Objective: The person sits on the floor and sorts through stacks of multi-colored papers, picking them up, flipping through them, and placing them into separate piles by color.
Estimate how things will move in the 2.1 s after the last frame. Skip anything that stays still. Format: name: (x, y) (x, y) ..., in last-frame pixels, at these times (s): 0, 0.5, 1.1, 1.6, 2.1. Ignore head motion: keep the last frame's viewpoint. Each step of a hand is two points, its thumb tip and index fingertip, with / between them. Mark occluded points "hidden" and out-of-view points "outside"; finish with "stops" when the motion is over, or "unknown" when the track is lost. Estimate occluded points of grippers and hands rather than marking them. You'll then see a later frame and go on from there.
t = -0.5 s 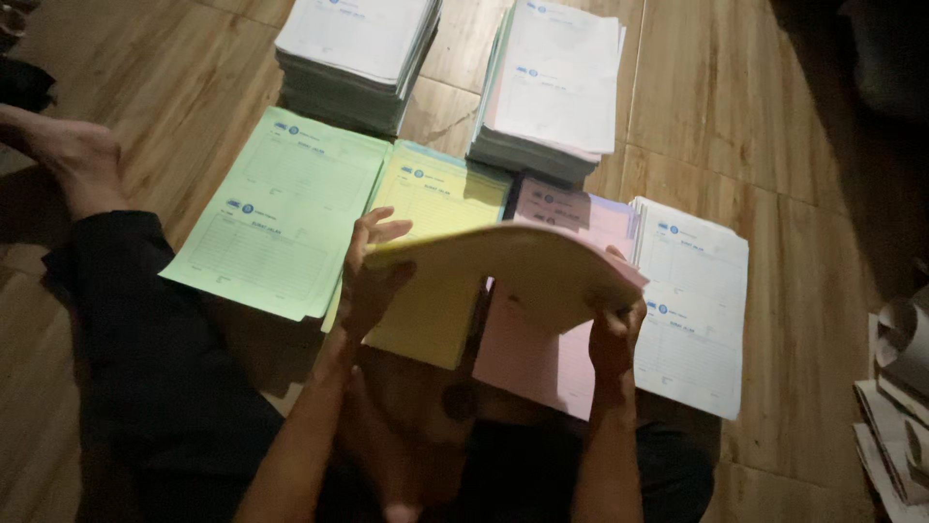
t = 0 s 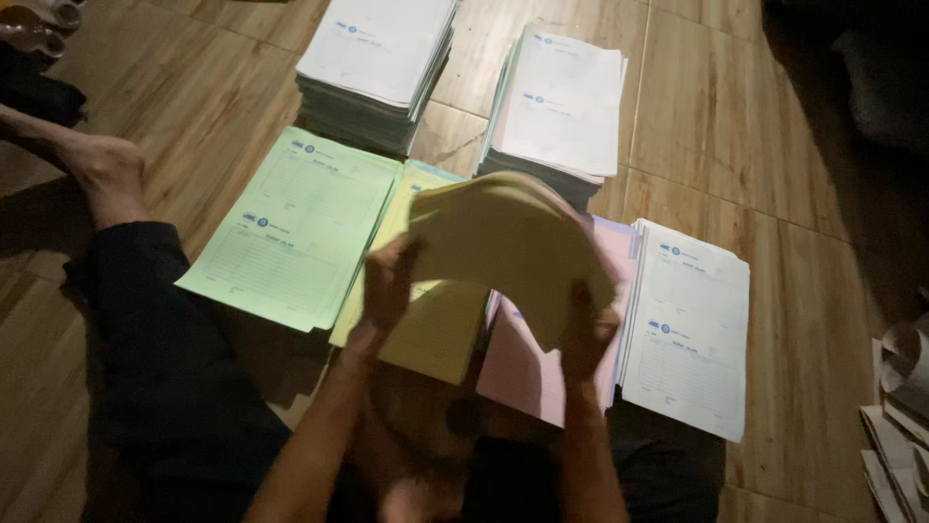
sheaf of multi-colored papers: (508, 247) (515, 285) (516, 244) (500, 267) (495, 272)
left hand: (419, 240)/(421, 270) (425, 287)/(401, 244) (412, 231)/(418, 253) (402, 260)/(413, 211) (402, 248)/(373, 206)
right hand: (579, 287)/(571, 300) (589, 301)/(595, 291) (610, 291)/(606, 286) (596, 295)/(619, 254) (589, 288)/(637, 258)

